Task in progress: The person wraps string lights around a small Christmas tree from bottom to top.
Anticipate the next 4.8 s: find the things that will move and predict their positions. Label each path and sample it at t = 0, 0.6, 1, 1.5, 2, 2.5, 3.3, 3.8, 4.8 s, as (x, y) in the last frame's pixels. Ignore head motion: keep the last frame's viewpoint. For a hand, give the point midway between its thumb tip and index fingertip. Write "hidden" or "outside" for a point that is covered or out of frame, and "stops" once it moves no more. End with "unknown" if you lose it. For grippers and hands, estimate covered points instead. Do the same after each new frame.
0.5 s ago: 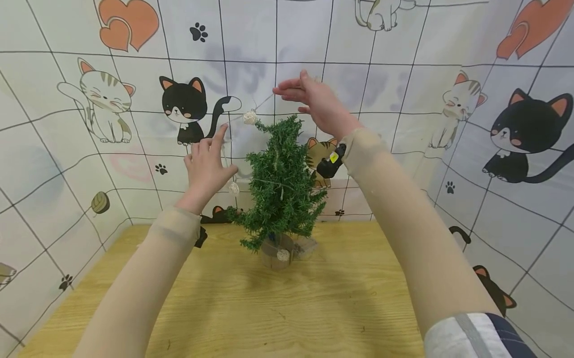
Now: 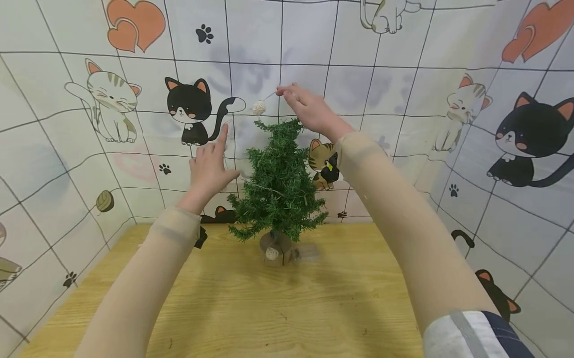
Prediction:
string lights with white woven balls: (259, 108) (280, 117) (302, 123) (318, 142) (329, 145) (321, 141) (317, 132) (302, 123) (291, 122)
left hand: (237, 147) (245, 152) (253, 157) (252, 168) (240, 140) (300, 121) (316, 119) (300, 100) (262, 117)
right hand: (283, 92) (303, 95) (326, 107) (341, 124) (350, 122) (336, 125) (318, 115) (322, 85) (279, 99)

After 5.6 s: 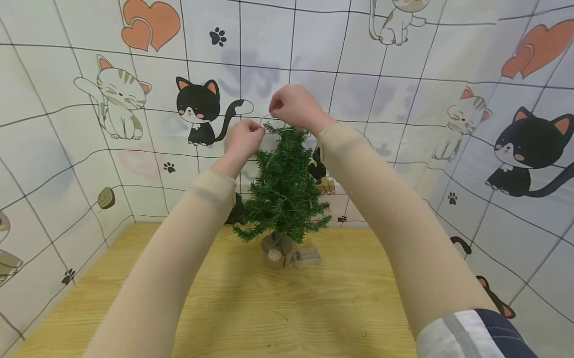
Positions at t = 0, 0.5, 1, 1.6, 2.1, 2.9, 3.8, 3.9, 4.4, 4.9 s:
string lights with white woven balls: (285, 125) (303, 126) (303, 128) (310, 129) (310, 128) (311, 128) (310, 127) (309, 127) (308, 127) (302, 126)
left hand: (266, 129) (276, 137) (284, 147) (285, 157) (284, 158) (285, 159) (283, 159) (284, 159) (282, 153) (280, 154)
right hand: (276, 111) (294, 113) (302, 122) (316, 123) (323, 130) (317, 158) (313, 171) (315, 165) (331, 194) (327, 224)

